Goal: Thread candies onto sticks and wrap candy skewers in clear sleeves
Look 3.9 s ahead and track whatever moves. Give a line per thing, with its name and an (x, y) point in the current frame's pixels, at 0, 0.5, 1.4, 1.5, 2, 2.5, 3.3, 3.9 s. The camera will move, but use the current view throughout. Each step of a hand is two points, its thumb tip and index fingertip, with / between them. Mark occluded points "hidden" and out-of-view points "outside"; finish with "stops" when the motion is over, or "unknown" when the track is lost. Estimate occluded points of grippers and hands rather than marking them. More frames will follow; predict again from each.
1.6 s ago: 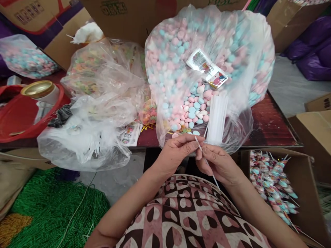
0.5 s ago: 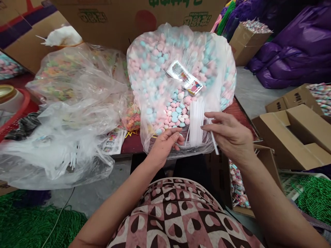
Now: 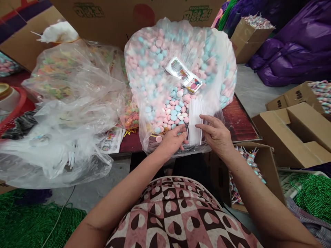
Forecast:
single white stick: (201, 132) (201, 125) (202, 123) (201, 123) (205, 122) (212, 125) (207, 120) (207, 117)
bundle of white sticks: (195, 121) (195, 120) (193, 122) (192, 121) (188, 118) (201, 137) (203, 132) (197, 125)
left hand: (189, 132)/(187, 123) (193, 131)/(192, 122) (196, 131)/(195, 127) (198, 132)/(196, 127) (201, 127)/(206, 120) (198, 123)/(198, 120) (201, 112)/(203, 112) (194, 113)/(201, 110)
right hand: (203, 126)/(194, 127) (201, 126)/(195, 125) (199, 121)/(195, 119) (197, 122)/(192, 120) (200, 124)/(195, 118) (205, 130)/(199, 125) (194, 128)/(195, 128) (196, 119)/(198, 119)

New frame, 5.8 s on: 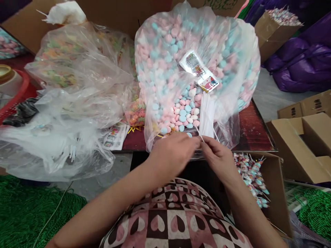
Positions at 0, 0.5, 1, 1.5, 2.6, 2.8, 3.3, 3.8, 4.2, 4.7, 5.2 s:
single white stick: (202, 138) (193, 136) (200, 151) (196, 149) (187, 150) (189, 152) (188, 150) (199, 143) (193, 143) (191, 148) (192, 145)
blue marshmallow: (189, 136) (188, 138) (186, 140) (181, 139) (179, 137) (182, 139) (180, 139) (198, 141) (193, 142) (191, 147) (191, 144)
left hand: (191, 148)/(196, 143) (181, 141)/(182, 139) (184, 138)/(190, 135) (184, 138)/(184, 136) (181, 139)/(182, 134) (183, 141)/(185, 136) (182, 142)/(184, 135) (166, 136)/(169, 134) (173, 138)/(172, 137) (173, 134)/(173, 137) (172, 134)/(173, 135)
right hand: (200, 143)/(194, 139) (189, 136)/(188, 135) (188, 139)/(189, 139) (190, 139)/(187, 138) (188, 155)/(181, 153) (186, 155)/(181, 154) (186, 155)/(184, 157) (199, 147)/(194, 150) (193, 149)/(188, 151) (192, 153)/(187, 157) (195, 148)/(194, 154)

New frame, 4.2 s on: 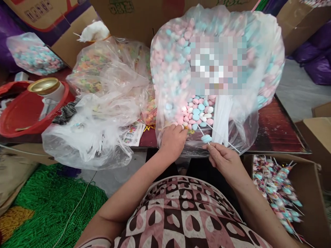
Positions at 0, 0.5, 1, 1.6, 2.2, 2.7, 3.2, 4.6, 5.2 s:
single white stick: (207, 140) (205, 145) (206, 142) (202, 144) (202, 143) (200, 146) (200, 144) (199, 144) (215, 141)
blue marshmallow: (206, 138) (205, 144) (205, 141) (202, 144) (202, 143) (200, 146) (200, 144) (197, 139) (214, 137)
green gummy ring: hidden hidden (191, 131) (187, 133) (190, 127) (188, 127) (190, 127) (195, 133) (213, 131)
left hand: (186, 135)/(185, 134) (186, 131)/(186, 134) (185, 131)/(186, 132) (183, 128)/(183, 129) (192, 124)/(188, 126) (189, 124)/(186, 127) (188, 124)/(187, 127) (192, 134)/(196, 129) (172, 118)/(177, 111)
right hand: (207, 145)/(202, 148) (206, 149)/(200, 154) (209, 145)/(207, 151) (204, 149)/(202, 154) (204, 149)/(197, 152) (202, 152)/(195, 155) (200, 151)/(194, 153) (196, 146)/(193, 148) (214, 142)/(208, 145)

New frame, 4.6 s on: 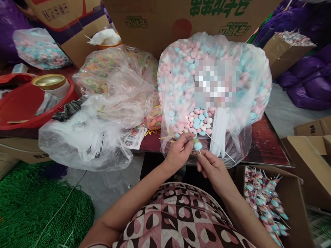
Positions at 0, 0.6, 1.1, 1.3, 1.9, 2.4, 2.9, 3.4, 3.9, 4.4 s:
single white stick: (200, 152) (214, 149) (199, 133) (196, 132) (198, 133) (208, 135) (207, 137) (198, 152) stops
blue marshmallow: (198, 146) (213, 146) (196, 127) (195, 126) (197, 127) (207, 127) (207, 129) (196, 148) (195, 150) (194, 150)
green gummy ring: (196, 141) (213, 140) (194, 123) (192, 122) (194, 123) (205, 122) (206, 124) (192, 143) stops
pink and blue marshmallow: hidden hidden hidden (178, 129) (181, 133) (183, 134) (193, 138) (185, 133) (184, 131) (187, 135)
left hand: (193, 142)/(197, 137) (176, 125)/(180, 119) (179, 136)/(180, 134) (182, 133)/(181, 132) (181, 129)/(181, 130) (183, 131)/(183, 132) (193, 134)/(194, 137) (187, 130)/(185, 128) (187, 131)/(185, 128) (187, 135)/(186, 130)
right hand: (197, 153)/(193, 155) (213, 150)/(207, 153) (192, 135)/(192, 135) (190, 134)/(191, 134) (192, 135)/(193, 137) (199, 136)/(198, 136) (195, 137)/(197, 139) (196, 156)/(188, 160) (195, 156)/(187, 159) (194, 155)/(186, 159)

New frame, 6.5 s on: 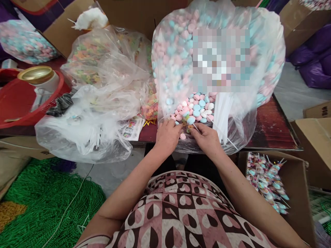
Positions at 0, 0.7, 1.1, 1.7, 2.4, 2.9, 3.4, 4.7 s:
single white stick: (195, 126) (200, 127) (203, 125) (199, 143) (195, 144) (196, 145) (203, 129) (200, 126)
blue marshmallow: (191, 120) (197, 120) (201, 119) (197, 140) (192, 140) (194, 138) (200, 125) (198, 120)
green gummy ring: (188, 117) (195, 116) (199, 114) (193, 135) (189, 135) (193, 134) (197, 121) (197, 116)
pink and blue marshmallow: (186, 114) (193, 111) (197, 109) (190, 131) (187, 130) (193, 131) (195, 117) (196, 111)
orange gummy ring: hidden (190, 128) (188, 124) (185, 120) (184, 123) (188, 119) (191, 115) (194, 106)
pink marshmallow: (183, 136) (183, 136) (183, 136) (183, 136) (183, 136) (184, 137) (185, 138) (190, 130)
left hand: (182, 130)/(182, 126) (192, 125)/(191, 127) (189, 121)/(186, 123) (186, 120)/(182, 120) (183, 118)/(184, 119) (194, 122)/(196, 124) (186, 137)/(185, 136) (196, 130)/(197, 127)
right hand: (191, 127)/(188, 128) (192, 129)/(192, 133) (199, 129)/(196, 132) (198, 147)/(190, 147) (193, 147)/(187, 148) (194, 142)/(189, 148) (200, 130)/(199, 134) (193, 125)/(196, 130)

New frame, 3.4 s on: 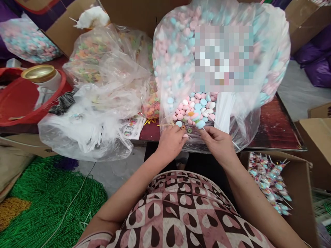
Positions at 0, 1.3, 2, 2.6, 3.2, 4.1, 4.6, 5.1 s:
single white stick: (203, 128) (200, 125) (200, 148) (200, 147) (193, 148) (188, 146) (181, 149) (182, 134)
blue marshmallow: (200, 124) (198, 119) (198, 143) (198, 143) (191, 143) (186, 141) (177, 131) hidden
green gummy ring: (198, 120) (197, 115) (195, 139) (195, 139) (190, 138) (184, 137) hidden hidden
pink and blue marshmallow: (195, 116) (196, 110) (192, 135) (193, 135) (190, 134) (183, 134) (175, 122) hidden
orange gummy ring: (191, 114) (195, 104) (188, 130) (190, 132) (188, 129) (181, 130) (173, 117) hidden
pink marshmallow: (185, 137) (190, 129) (183, 124) (185, 125) (187, 125) (177, 123) (169, 112) hidden
left hand: (186, 136)/(186, 135) (196, 129)/(198, 126) (184, 122)/(183, 120) (187, 129)/(187, 123) (185, 127)/(191, 122) (174, 114)/(182, 118) (173, 119)/(171, 108) unknown
right hand: (201, 129)/(199, 133) (193, 124)/(197, 129) (200, 151)/(192, 151) (199, 149)/(193, 151) (192, 148)/(185, 150) (187, 147)/(184, 148) (179, 141)/(177, 141) (184, 141)/(182, 140)

